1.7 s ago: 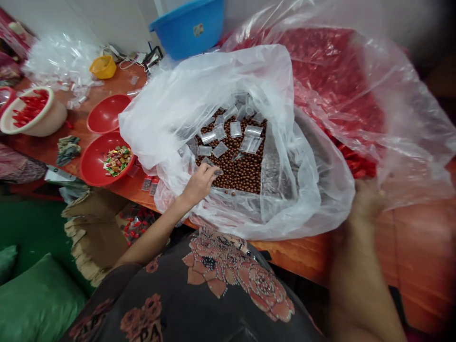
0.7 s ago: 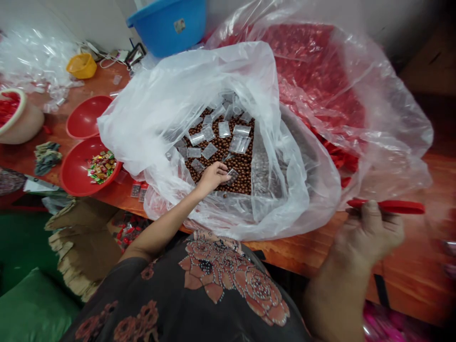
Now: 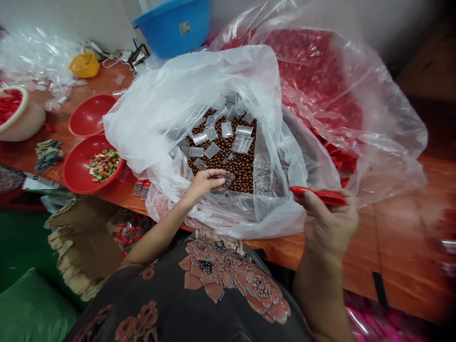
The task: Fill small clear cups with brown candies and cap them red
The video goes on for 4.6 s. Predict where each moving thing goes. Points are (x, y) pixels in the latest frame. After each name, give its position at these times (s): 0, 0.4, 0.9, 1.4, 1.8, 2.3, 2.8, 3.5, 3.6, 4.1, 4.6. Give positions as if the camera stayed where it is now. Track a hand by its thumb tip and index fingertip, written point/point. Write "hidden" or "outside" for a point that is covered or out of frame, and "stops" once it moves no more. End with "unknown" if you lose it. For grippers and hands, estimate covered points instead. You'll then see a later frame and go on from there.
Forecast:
small clear plastic cup: (226, 180) (226, 185) (228, 192) (225, 188) (227, 191) (227, 194) (225, 193) (224, 201) (224, 204) (213, 194) (212, 193)
red plastic cap: (318, 196) (262, 183) (243, 175) (242, 172) (235, 180) (234, 180) (227, 184) (228, 187) (223, 190) (213, 180) (212, 179)
left hand: (225, 181)/(226, 172) (226, 193)/(228, 179) (229, 197)/(234, 186) (224, 191)/(228, 180) (231, 195)/(234, 183) (229, 198)/(233, 185) (227, 198)/(230, 187) (216, 181)/(232, 188) (211, 175)/(235, 189) (202, 167)/(230, 177) (198, 167)/(228, 174)
right hand: (307, 193)/(328, 191) (253, 185)/(259, 174) (242, 178)/(240, 172) (243, 174)/(239, 167) (237, 183)/(234, 171) (237, 193)/(237, 171) (222, 204)/(240, 176) (222, 209)/(242, 173) (220, 213)/(238, 178) (236, 182)/(234, 169) (237, 174)/(235, 167)

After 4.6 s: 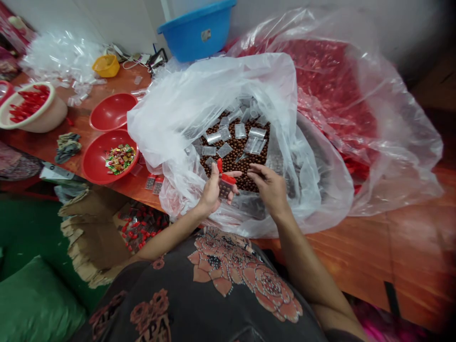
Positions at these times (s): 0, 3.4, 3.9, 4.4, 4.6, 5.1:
small clear plastic cup: (225, 189) (142, 185) stops
red plastic cap: (226, 176) (143, 177) stops
small clear plastic cup: (211, 162) (231, 176) (228, 177) (231, 175) (233, 175) (240, 176)
red plastic cap: hidden hidden (372, 193) (408, 207) (375, 203) (330, 197)
left hand: (213, 163)/(241, 172) (226, 183)/(232, 174) (227, 183)/(229, 176) (231, 180)/(230, 173) (234, 180)/(233, 173) (238, 182)/(240, 173)
right hand: (250, 173)/(248, 166) (349, 191)/(355, 195) (357, 195)/(375, 190) (441, 196)/(408, 185) (388, 197)/(385, 180) (340, 194)/(333, 184)

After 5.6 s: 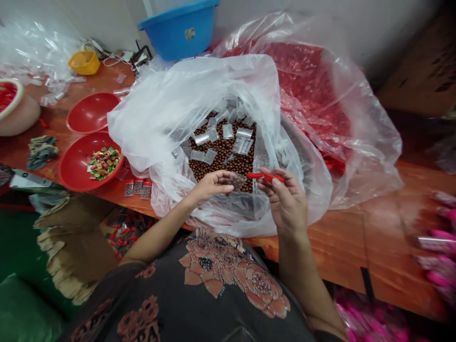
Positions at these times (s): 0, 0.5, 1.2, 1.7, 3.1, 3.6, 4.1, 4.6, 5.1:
small clear plastic cup: (236, 181) (236, 188) (235, 196) (217, 192) (217, 186) (219, 188) (220, 188) (215, 182) (216, 184)
red plastic cap: (265, 178) (238, 178) (234, 183) (217, 178) (216, 173) (220, 176) (221, 178) (217, 168) (218, 170)
left hand: (235, 189)/(236, 178) (238, 194)/(241, 182) (231, 179)/(239, 184) (206, 163)/(233, 169) (202, 160)/(233, 162) (207, 160)/(236, 164) (209, 163)/(233, 164) (210, 160)/(226, 154) (212, 163)/(228, 157)
right hand: (274, 179)/(275, 171) (247, 187)/(245, 176) (230, 201)/(236, 181) (232, 188)/(231, 172) (235, 172)/(233, 164) (235, 177)/(229, 169) (230, 186)/(220, 178) (237, 181)/(237, 174) (237, 179)/(238, 173)

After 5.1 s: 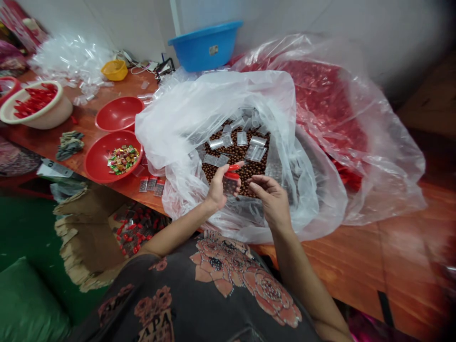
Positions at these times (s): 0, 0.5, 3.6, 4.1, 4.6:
small clear plastic cup: (230, 186) (234, 188) (149, 191) stops
red plastic cap: (233, 173) (238, 176) (151, 184) stops
small clear plastic cup: (223, 161) (223, 161) (246, 178) stops
left hand: (228, 165)/(242, 161) (232, 168)/(247, 166) (248, 181)/(244, 178) (248, 184)/(247, 175) (249, 185)/(247, 175)

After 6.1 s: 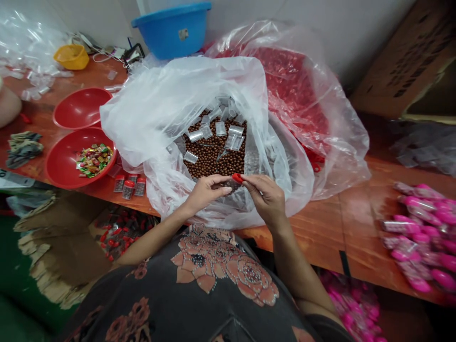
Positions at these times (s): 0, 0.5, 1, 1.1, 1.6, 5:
small clear plastic cup: (232, 184) (230, 187) (222, 190) (221, 190) (223, 194) hidden
red plastic cap: (238, 178) (235, 179) (230, 183) (229, 183) (227, 183) hidden
small clear plastic cup: (191, 158) (191, 158) (191, 158) (191, 158) (191, 158) (212, 163)
left hand: (232, 189)/(236, 179) (234, 185)/(234, 180) (219, 173)/(231, 175) (218, 172)/(231, 174) (221, 169)/(229, 192) (212, 170)/(215, 158)
right hand: (245, 185)/(239, 176) (226, 196)/(236, 173) (227, 197)/(232, 176) (238, 187)/(241, 178) (218, 203)/(226, 176) unknown

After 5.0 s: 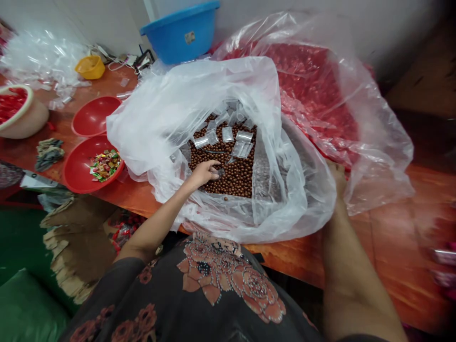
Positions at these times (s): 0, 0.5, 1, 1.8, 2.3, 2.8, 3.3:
small clear plastic cup: (217, 171) (230, 176) (234, 178) (231, 178) (226, 182) (232, 176) (232, 180)
red plastic cap: hidden hidden (339, 168) (359, 186) (285, 200) (280, 203) (279, 202)
left hand: (217, 178)/(221, 164) (230, 180)/(230, 174) (234, 184)/(236, 175) (230, 186)/(231, 175) (224, 187)/(228, 179) (230, 181)/(233, 174) (231, 185)/(233, 175)

